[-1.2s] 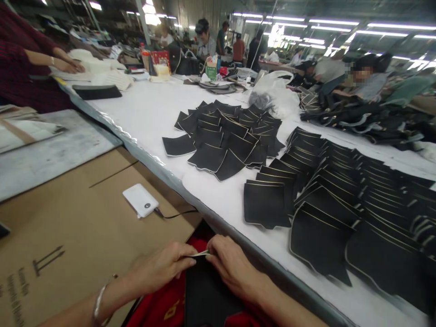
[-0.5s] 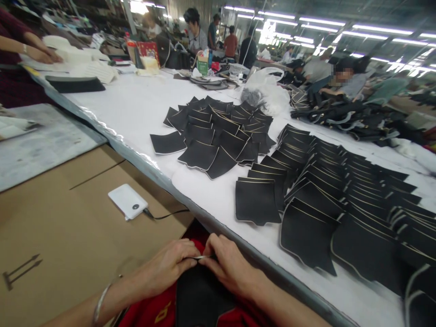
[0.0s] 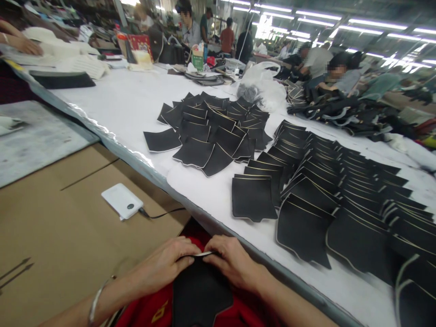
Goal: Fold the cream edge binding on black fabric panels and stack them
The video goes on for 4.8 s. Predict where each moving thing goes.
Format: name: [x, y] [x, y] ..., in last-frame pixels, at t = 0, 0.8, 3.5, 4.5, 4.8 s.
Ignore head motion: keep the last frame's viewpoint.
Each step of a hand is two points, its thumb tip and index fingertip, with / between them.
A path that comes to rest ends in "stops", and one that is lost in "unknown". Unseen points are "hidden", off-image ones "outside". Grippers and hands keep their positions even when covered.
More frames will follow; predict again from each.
black fabric panel with cream edge: [161, 140] [161, 140] [153, 133] [188, 229] [202, 273]
left hand: [198, 259]/[202, 267] [198, 259]/[196, 269] [144, 141]/[133, 147] [182, 222]/[185, 211] [204, 242]/[198, 250]

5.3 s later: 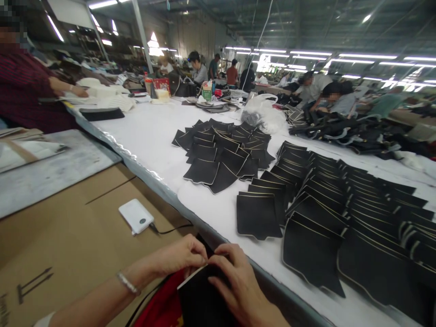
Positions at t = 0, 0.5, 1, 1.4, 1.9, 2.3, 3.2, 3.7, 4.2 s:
black fabric panel with cream edge: [206, 302] [206, 314] [202, 315] [210, 312] [204, 314] [205, 319] [209, 326] outside outside
left hand: [208, 265]/[204, 271] [207, 273]/[205, 277] [202, 267]/[201, 273] [202, 268]/[204, 271] [198, 281]/[199, 290] [198, 284]/[206, 292] [207, 288]/[216, 296] [210, 294]/[206, 306] [208, 294]/[200, 308]
right hand: [217, 275]/[209, 264] [208, 286]/[211, 276] [209, 294]/[209, 298] [217, 275]/[215, 278] [215, 275]/[213, 280] [214, 278]/[215, 285] [219, 288]/[219, 293] [218, 299]/[218, 299] [218, 299]/[220, 307]

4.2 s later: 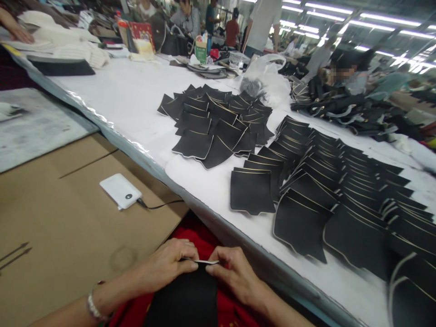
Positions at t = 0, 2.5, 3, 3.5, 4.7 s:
black fabric panel with cream edge: [193, 144] [185, 142] [182, 232] [186, 270] [190, 289]
right hand: [208, 268]/[210, 274] [200, 152]/[191, 145] unknown

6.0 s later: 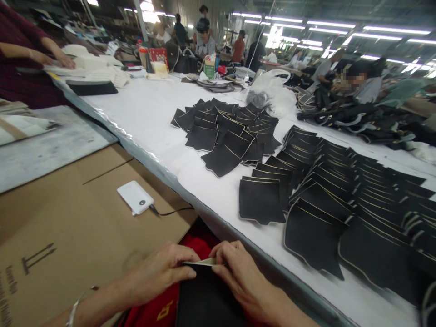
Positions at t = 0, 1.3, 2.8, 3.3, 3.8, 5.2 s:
black fabric panel with cream edge: [204, 297] [214, 301] [209, 303] [210, 294] [196, 262] outside
left hand: [196, 272]/[201, 278] [209, 270]/[213, 283] [214, 273]/[208, 288] [222, 269]/[210, 280] [179, 253]/[173, 267] unknown
right hand: [216, 265]/[220, 270] [218, 274]/[221, 268] [226, 277]/[225, 279] [221, 265]/[224, 279] [214, 245]/[217, 259] [218, 163]/[210, 156]

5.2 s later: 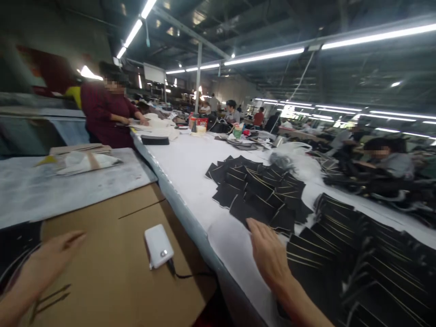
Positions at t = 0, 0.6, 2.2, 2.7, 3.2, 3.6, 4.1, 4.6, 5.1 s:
black fabric panel with cream edge: [246, 212] outside hidden hidden hidden outside outside outside outside
right hand: [256, 233]/[247, 222] outside unknown

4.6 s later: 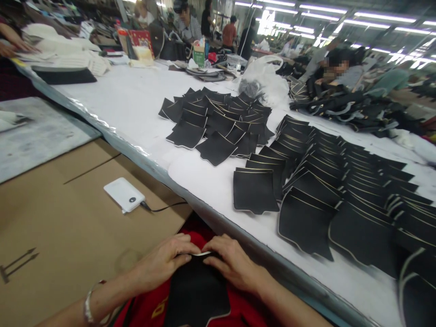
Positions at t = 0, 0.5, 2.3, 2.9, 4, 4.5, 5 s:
black fabric panel with cream edge: [198, 291] [199, 288] outside outside hidden hidden hidden
black fabric panel with cream edge: [215, 149] [215, 149] [213, 147] [213, 147] [187, 198] [202, 268] [206, 284]
left hand: [192, 257]/[201, 262] [201, 253]/[200, 261] outside outside [124, 190]/[134, 193] [197, 255]/[197, 251] [205, 251]/[200, 259]
right hand: [204, 262]/[202, 256] [205, 255]/[205, 259] [209, 165]/[214, 153] [214, 157]/[213, 163] [202, 217]/[193, 208] [215, 262]/[217, 234] [219, 264]/[215, 256]

